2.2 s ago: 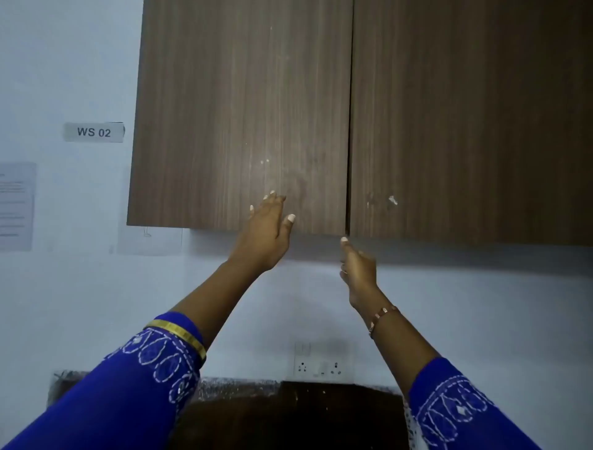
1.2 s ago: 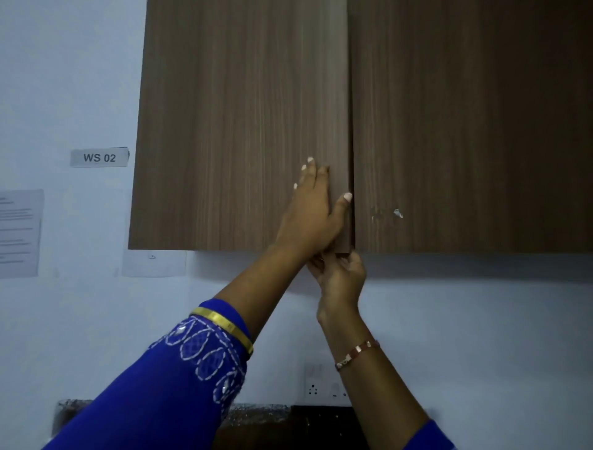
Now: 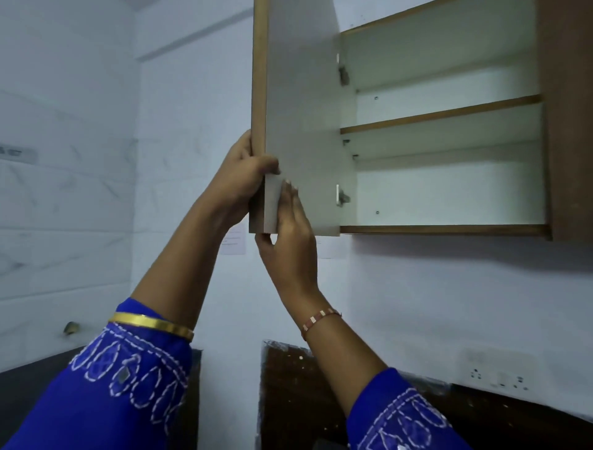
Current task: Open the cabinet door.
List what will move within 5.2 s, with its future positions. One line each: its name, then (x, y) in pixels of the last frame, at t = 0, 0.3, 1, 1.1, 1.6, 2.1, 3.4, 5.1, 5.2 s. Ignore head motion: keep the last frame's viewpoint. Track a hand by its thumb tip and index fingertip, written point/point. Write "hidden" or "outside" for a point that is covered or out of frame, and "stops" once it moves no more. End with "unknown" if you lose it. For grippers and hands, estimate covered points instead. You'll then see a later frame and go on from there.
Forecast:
left wooden cabinet door: (296, 111) (254, 123) (281, 116) stops
right wooden cabinet door: (569, 116) (569, 116) (569, 116) (569, 116) (569, 116) outside outside hidden hidden
left hand: (278, 167)/(283, 136) (221, 177)/(227, 155) (294, 167)/(290, 115) (345, 163)/(344, 114) (591, 205)/(578, 167) (587, 207)/(570, 184) outside unknown
right hand: (256, 222)/(285, 182) (218, 235)/(241, 193) (333, 240)/(340, 206) (376, 240)/(382, 205) outside outside outside unknown

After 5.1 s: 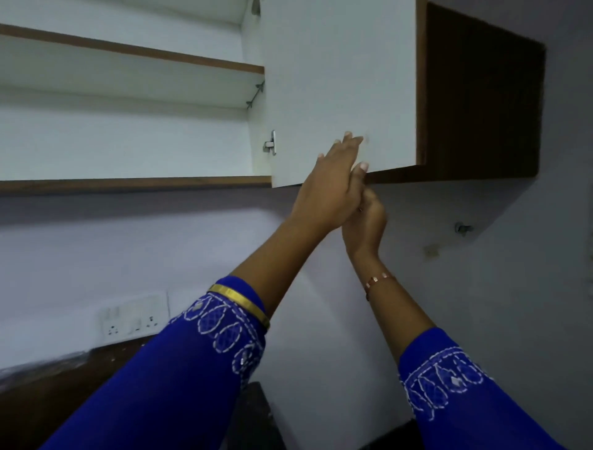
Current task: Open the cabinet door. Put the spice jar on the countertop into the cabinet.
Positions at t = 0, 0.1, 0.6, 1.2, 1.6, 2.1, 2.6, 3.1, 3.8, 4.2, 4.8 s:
left hand: (364, 159)/(360, 131) (325, 176)/(324, 149) (88, 290)/(93, 261) outside outside outside outside outside outside outside outside
right hand: (348, 191)/(340, 191) (319, 202)/(322, 200) (140, 279)/(157, 261) outside outside outside outside outside outside outside outside

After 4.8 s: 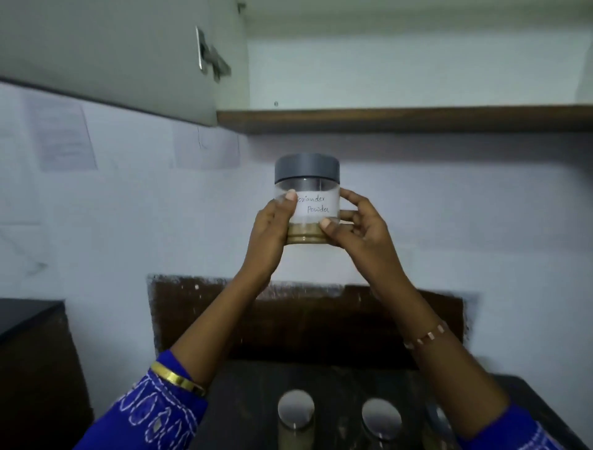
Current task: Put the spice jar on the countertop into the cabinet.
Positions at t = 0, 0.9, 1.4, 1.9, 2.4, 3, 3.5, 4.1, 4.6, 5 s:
grey-lidded coriander powder jar: (308, 199) (266, 75) (265, 90) stops
steel-lidded cinnamon jar: outside outside outside outside outside outside outside outside (328, 293) (318, 235)
left hand: (294, 192)/(306, 196) (256, 71)/(253, 73) (249, 101)/(254, 99) (246, 98)/(253, 89) (260, 174)/(267, 152) (313, 384)/(320, 361) outside (317, 427)/(332, 417) (348, 320)/(302, 273) (296, 243)/(325, 239)
right hand: (321, 218)/(336, 187) (271, 89)/(283, 70) (279, 102)/(282, 90) (276, 99)/(275, 92) (289, 192)/(299, 165) (341, 414)/(344, 384) outside (341, 427)/(338, 389) (331, 257)/(333, 248) (344, 253)/(343, 230)

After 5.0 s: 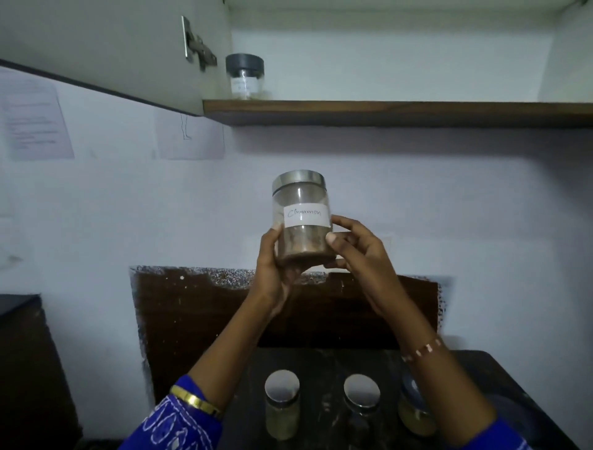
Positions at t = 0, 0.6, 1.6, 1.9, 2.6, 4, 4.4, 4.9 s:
steel-lidded cinnamon jar: (303, 218) (324, 169) (296, 66) (296, 75) (291, 77) stops
steel-lidded cinnamon jar: hidden hidden hidden hidden hidden outside (365, 304) (319, 186)
left hand: (282, 225)/(309, 222) (299, 170)/(306, 152) (283, 71)/(277, 65) (283, 94)/(280, 78) (288, 91)/(295, 73) (365, 435)/(375, 429) (352, 316)/(343, 291) (325, 191)/(329, 187)
right hand: (327, 234)/(327, 213) (337, 188)/(353, 154) (299, 69)/(308, 64) (297, 88)/(308, 85) (316, 94)/(312, 85) outside/(380, 421) (348, 277)/(366, 250) (362, 190)/(361, 177)

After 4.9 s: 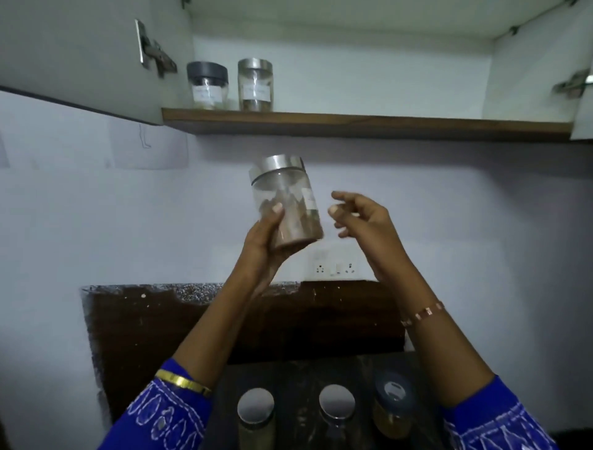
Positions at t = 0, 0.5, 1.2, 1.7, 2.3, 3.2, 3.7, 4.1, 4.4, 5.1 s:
steel-lidded cinnamon jar: (287, 202) (294, 183) (311, 93) (307, 81) (305, 88) stops
steel-lidded clear cloves jar: outside outside outside outside outside outside outside outside (415, 409) (356, 238)
left hand: (293, 206)/(298, 201) (266, 186)/(300, 184) (288, 85)/(300, 85) (296, 85)/(295, 81) (295, 107)/(298, 107) (348, 236)/(351, 218) (408, 425)/(410, 402) outside outside/(398, 396) (335, 240)/(353, 238)
right hand: (330, 205)/(329, 191) (293, 205)/(320, 168) (309, 118)/(334, 87) (307, 96)/(321, 80) (316, 106)/(317, 106) (363, 239)/(372, 214) outside/(437, 428) outside (400, 399)/(427, 364) (374, 261)/(378, 239)

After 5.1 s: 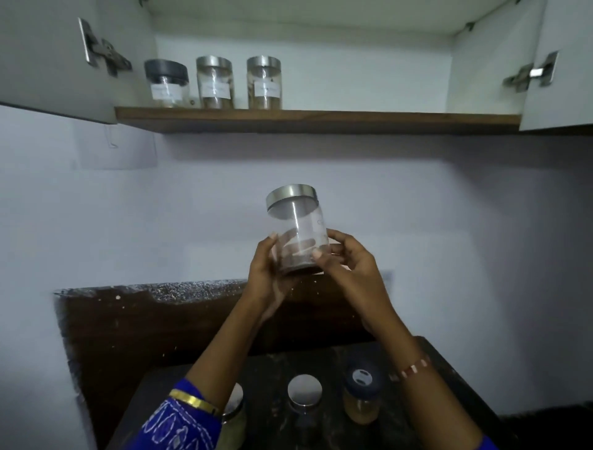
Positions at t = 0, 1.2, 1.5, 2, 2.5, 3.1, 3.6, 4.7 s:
steel-lidded clear cloves jar: (299, 228) (298, 111) (318, 59) (317, 83) (310, 87) (311, 92) (311, 92) hidden
left hand: (280, 231)/(302, 229) (279, 97)/(284, 111) (303, 62)/(297, 63) (313, 98)/(299, 77) (299, 106)/(294, 94) (304, 106)/(304, 97) (355, 211)/(355, 196) outside/(451, 433)
right hand: (315, 250)/(321, 228) (302, 128)/(310, 116) (317, 73)/(335, 59) (319, 96)/(337, 84) (323, 108)/(328, 107) (331, 107)/(332, 112) (373, 210)/(378, 188) outside/(503, 426)

